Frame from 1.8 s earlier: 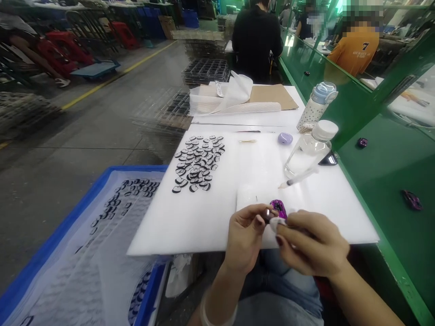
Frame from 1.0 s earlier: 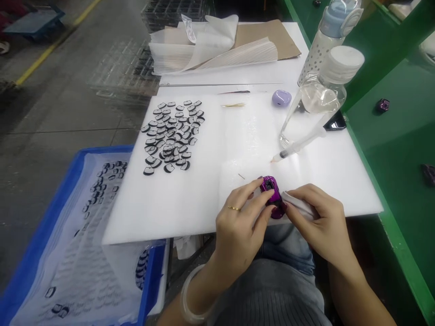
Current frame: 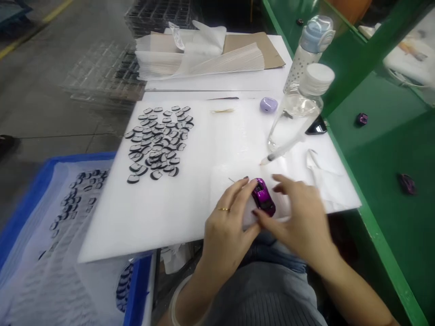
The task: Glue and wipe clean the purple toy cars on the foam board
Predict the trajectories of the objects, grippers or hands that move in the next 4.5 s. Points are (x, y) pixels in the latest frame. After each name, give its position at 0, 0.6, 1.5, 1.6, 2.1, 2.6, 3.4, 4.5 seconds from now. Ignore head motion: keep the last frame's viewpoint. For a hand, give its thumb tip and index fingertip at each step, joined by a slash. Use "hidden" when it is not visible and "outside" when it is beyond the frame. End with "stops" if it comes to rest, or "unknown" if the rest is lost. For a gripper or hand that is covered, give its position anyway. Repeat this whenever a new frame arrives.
purple toy car: (263, 197) (392, 232) (392, 232) (392, 232) (392, 232) (392, 232) hidden hidden
purple toy car: (406, 184) (411, 190) (258, 215) (259, 215) (260, 211) (260, 212) (265, 210) (266, 213)
glue syringe: (282, 150) (282, 150) (282, 156) (304, 163) (340, 189) (347, 198) (362, 232) (291, 160)
left hand: (262, 208)/(255, 183) (267, 214)/(264, 193) (258, 231)/(268, 203) (261, 229)/(267, 202) (269, 224)/(264, 196) (269, 222)/(266, 196) (274, 222)/(264, 196) (280, 228)/(264, 198)
right hand: (272, 195)/(280, 173) (404, 189)/(430, 196) (269, 167)/(262, 167) (281, 177)/(271, 174) (330, 202)/(292, 219) (398, 176)/(321, 221) (288, 234)/(330, 240) (290, 220)/(278, 211)

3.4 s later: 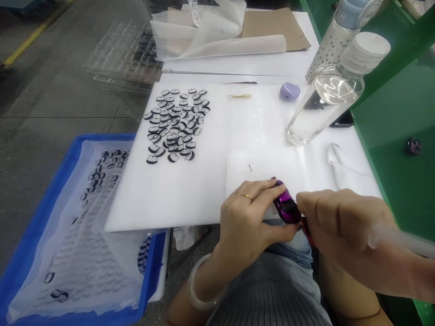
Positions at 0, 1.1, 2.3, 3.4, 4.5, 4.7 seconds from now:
purple toy car: (286, 203) (285, 205) (278, 193) stops
white wiping cloth: (345, 170) (345, 170) hidden (269, 269) (306, 250) (319, 210)
glue syringe: (391, 238) (318, 155) stops
small black-edged toy car window: hidden hidden (88, 208) (251, 294) (292, 253) (279, 221)
left hand: (292, 215)/(284, 188) (299, 222)/(284, 191) (88, 196)/(92, 199) (227, 307)/(226, 297) (276, 258)/(283, 242) (281, 226)/(284, 213)
right hand: (327, 230)/(366, 242) (317, 216)/(310, 205) unknown

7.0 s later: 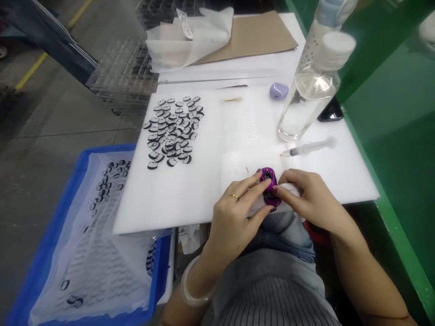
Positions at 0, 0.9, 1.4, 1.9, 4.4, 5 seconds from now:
purple toy car: hidden hidden hidden (282, 198) (275, 196) (272, 196)
white wiping cloth: (288, 191) (346, 168) stops
left hand: (269, 202)/(271, 181) (276, 211)/(269, 185) (274, 208)/(271, 190) (279, 212)/(271, 180) (286, 219)/(278, 180) (278, 211)/(274, 181)

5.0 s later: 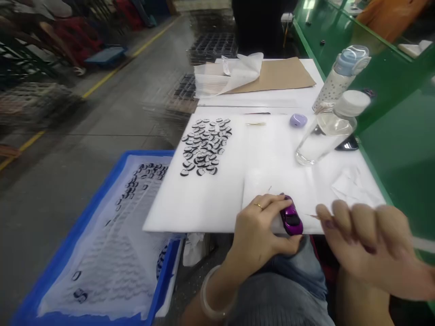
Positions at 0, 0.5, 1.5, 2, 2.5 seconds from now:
glue syringe: hidden hidden (370, 216) (368, 215) (351, 256)

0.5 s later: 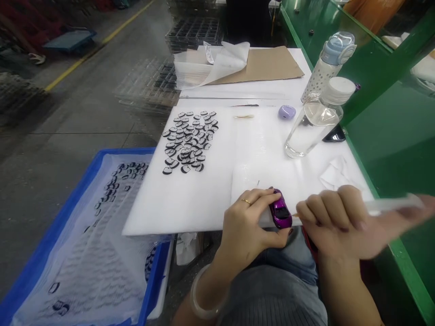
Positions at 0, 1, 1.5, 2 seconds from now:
glue syringe: hidden (354, 205) (353, 203) (336, 246)

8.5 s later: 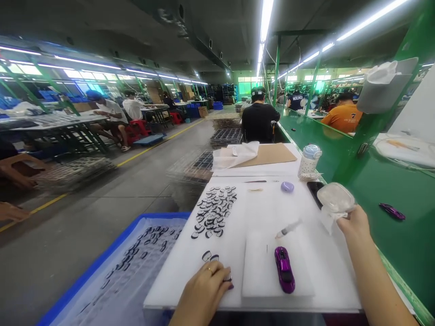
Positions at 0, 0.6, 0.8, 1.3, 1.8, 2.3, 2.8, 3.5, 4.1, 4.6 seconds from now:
purple toy car: (284, 269) (284, 269) (284, 269) (284, 269) (284, 269) (284, 264) (284, 268) (284, 268) (381, 266) outside
purple toy car: (392, 212) (392, 212) (392, 212) (392, 212) (392, 212) (392, 212) (392, 212) (392, 212) (392, 212) outside
white wiping cloth: (336, 214) (322, 190) (330, 197) (275, 264) (313, 278) (309, 279) (306, 277) (329, 281) (345, 258) (345, 258)
clear bottle with white cap: (335, 197) (305, 205) (301, 205) stops
small black-edged toy car window: hidden (263, 256) (274, 265) (267, 269) (275, 285) (288, 274) (285, 272) hidden hidden hidden
left hand: (224, 275)/(231, 274) (262, 267)/(262, 259) (270, 260)/(277, 257) (261, 269)/(268, 262) (283, 295)/(279, 279) (290, 280)/(289, 267) (280, 271)/(284, 261) (286, 284)/(284, 268) (282, 282)/(284, 272) (283, 284)/(287, 273)
right hand: (344, 201)/(348, 195) (312, 193)/(319, 182) (336, 174)/(341, 183) (281, 270)/(272, 268) (310, 263)/(303, 262) (295, 272)/(294, 274) (293, 272)/(293, 273) (321, 256)/(319, 255) (375, 270)/(383, 256) outside

